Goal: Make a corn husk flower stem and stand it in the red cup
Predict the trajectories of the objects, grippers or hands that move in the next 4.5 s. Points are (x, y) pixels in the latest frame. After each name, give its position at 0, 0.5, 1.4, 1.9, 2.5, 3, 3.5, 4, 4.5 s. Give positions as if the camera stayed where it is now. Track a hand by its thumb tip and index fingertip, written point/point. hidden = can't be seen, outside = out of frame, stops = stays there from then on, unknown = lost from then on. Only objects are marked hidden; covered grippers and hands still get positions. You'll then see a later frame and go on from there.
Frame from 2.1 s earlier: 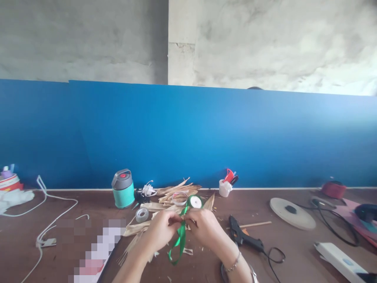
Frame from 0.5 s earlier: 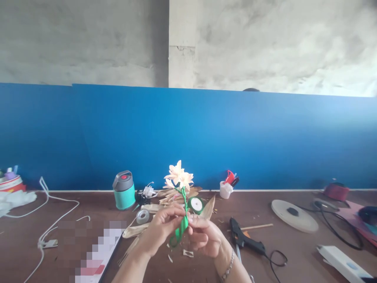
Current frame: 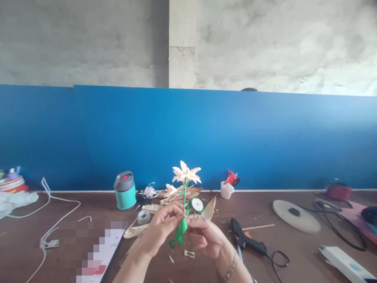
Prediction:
corn husk flower with green wrapped stem: (184, 199) (187, 197) (174, 195) (194, 249) (187, 257) (191, 241) (190, 251) (191, 246) (193, 250)
green ribbon trailing from its spool: (181, 230) (190, 240) (190, 225) (188, 201) (196, 206) (207, 232) (204, 241) (205, 228) (202, 219)
black-handled scissors: (227, 271) (227, 271) (227, 271) (227, 271) (227, 271) (227, 271) (225, 261) (235, 253) (200, 258)
left hand: (184, 214)/(182, 222) (186, 212)/(184, 214) (181, 211)/(181, 211) (180, 218)/(189, 218) (195, 228)/(188, 232) (189, 216)/(184, 220) (190, 219)/(184, 222) (188, 216)/(185, 216) (191, 219)/(186, 219)
right hand: (186, 219)/(185, 227) (187, 209)/(189, 216) (193, 215)/(189, 210) (187, 212)/(189, 219) (195, 201)/(188, 202) (221, 225)/(222, 234) (237, 274)/(228, 257) (234, 256)/(227, 238) (201, 263)/(196, 249)

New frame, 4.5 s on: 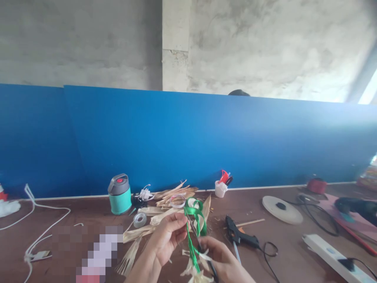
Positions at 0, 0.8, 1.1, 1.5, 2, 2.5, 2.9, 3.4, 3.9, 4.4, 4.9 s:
corn husk flower with green wrapped stem: (191, 248) (190, 244) (193, 246) (195, 248) (192, 255) (192, 257) (192, 258) (192, 258) (193, 259) stops
black-handled scissors: (201, 250) (196, 240) (196, 235) (197, 234) (197, 238) (198, 239) (198, 239) (198, 238) (197, 236) stops
left hand: (188, 218)/(183, 219) (184, 217)/(183, 210) (189, 220)/(187, 214) (191, 220)/(186, 219) (192, 225)/(187, 224) (194, 227)/(189, 226) (193, 226)/(186, 224) (194, 225)/(187, 224) (195, 227)/(187, 225) stops
right hand: (199, 260)/(194, 247) (193, 253)/(190, 233) (193, 242)/(188, 226) (193, 242)/(189, 225) (198, 252)/(199, 229) (199, 254)/(199, 229) (202, 256)/(202, 231) (203, 257)/(203, 233) (200, 251)/(197, 229) stops

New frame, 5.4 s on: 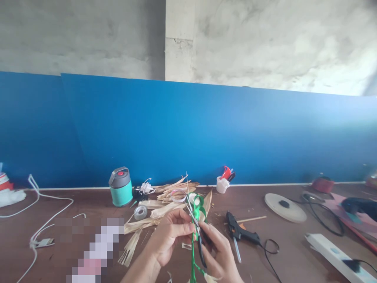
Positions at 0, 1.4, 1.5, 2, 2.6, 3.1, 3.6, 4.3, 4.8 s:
corn husk flower with green wrapped stem: (193, 257) (185, 247) (184, 246) (184, 209) (188, 184) (175, 188) (166, 190) stops
green ribbon trailing from its spool: (199, 211) (195, 203) stops
black-handled scissors: (198, 232) (201, 240) (200, 242) (194, 253) stops
left hand: (197, 226)/(188, 224) (192, 217)/(189, 213) (192, 217)/(189, 214) (182, 212)/(188, 212) (181, 203)/(182, 200) (179, 200)/(179, 206) (175, 196)/(174, 197) stops
right hand: (200, 244)/(198, 225) (211, 247)/(205, 242) (208, 252)/(203, 245) (196, 215)/(186, 212) (190, 200)/(191, 205) (175, 211)/(178, 215) (176, 212)/(178, 216) (174, 215)/(174, 222) (177, 215)/(177, 218)

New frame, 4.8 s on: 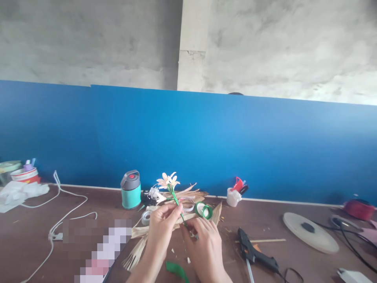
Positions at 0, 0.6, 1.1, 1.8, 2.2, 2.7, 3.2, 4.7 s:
corn husk flower with green wrapped stem: (175, 198) (173, 197) (171, 196) (175, 200) (174, 200) (174, 204) (180, 206) (181, 207)
black-handled scissors: (206, 269) (206, 269) (206, 269) (206, 269) (202, 263) (201, 252) hidden hidden
left hand: (184, 204)/(183, 208) (181, 203)/(181, 208) (180, 202)/(178, 209) (181, 203)/(176, 214) (179, 201)/(175, 213) (176, 201)/(176, 203) (184, 208)/(177, 214) (186, 210)/(179, 217)
right hand: (185, 225)/(184, 229) (185, 222)/(180, 229) (199, 226)/(194, 226) (258, 247)/(248, 237) (216, 274)/(206, 255) (213, 259)/(206, 242) (211, 258)/(192, 235) (214, 260)/(196, 244)

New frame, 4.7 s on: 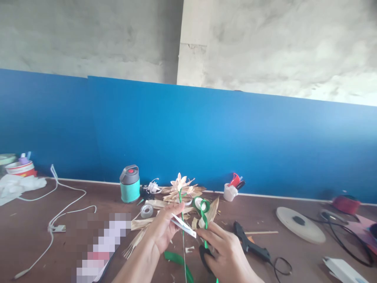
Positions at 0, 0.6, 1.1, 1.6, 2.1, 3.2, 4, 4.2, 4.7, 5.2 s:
corn husk flower with green wrapped stem: (180, 200) (177, 198) (177, 199) (181, 202) (184, 205) (189, 208) (191, 209) (190, 209) (188, 207) (187, 206)
black-handled scissors: (196, 235) (215, 258) (214, 266) (214, 266) (214, 266) (214, 266) (214, 266) (214, 266) (214, 266) hidden
black hot glue gun: (246, 244) (246, 244) (243, 240) (243, 236) hidden (218, 255) (215, 259) (214, 260) (219, 258) (214, 260)
left hand: (186, 204)/(178, 211) (183, 200)/(175, 213) (185, 201)/(175, 214) (187, 204)/(180, 210) (190, 206)/(185, 212) (194, 211)/(187, 218) (195, 211)/(186, 222) stops
right hand: (211, 250)/(194, 236) (219, 269)/(220, 260) (257, 254)/(245, 237) (227, 250)/(223, 243) unknown

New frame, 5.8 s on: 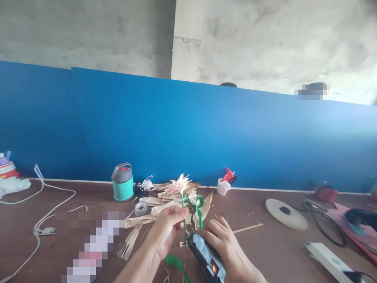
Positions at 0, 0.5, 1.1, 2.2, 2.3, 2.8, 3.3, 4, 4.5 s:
corn husk flower with green wrapped stem: (183, 203) (181, 203) (181, 203) (181, 202) (181, 202) (181, 202) (181, 202) (178, 200) (176, 198)
black hot glue gun: (207, 256) (207, 255) (206, 256) (206, 256) (206, 256) (206, 256) (206, 256) (211, 246) (230, 235)
left hand: (190, 208)/(181, 221) (190, 208)/(180, 219) (189, 208)/(180, 218) (189, 207)/(179, 218) (189, 208)/(179, 218) (189, 207)/(179, 218) (188, 206)/(179, 218) (185, 204)/(176, 215) (183, 202)/(174, 213)
right hand: (208, 264)/(195, 239) (203, 257)/(197, 237) (201, 254)/(195, 234) (203, 258)/(194, 233) (203, 258)/(194, 234) (203, 256)/(195, 236) (203, 259)/(195, 235) (210, 246)/(205, 231) (246, 245)/(231, 224)

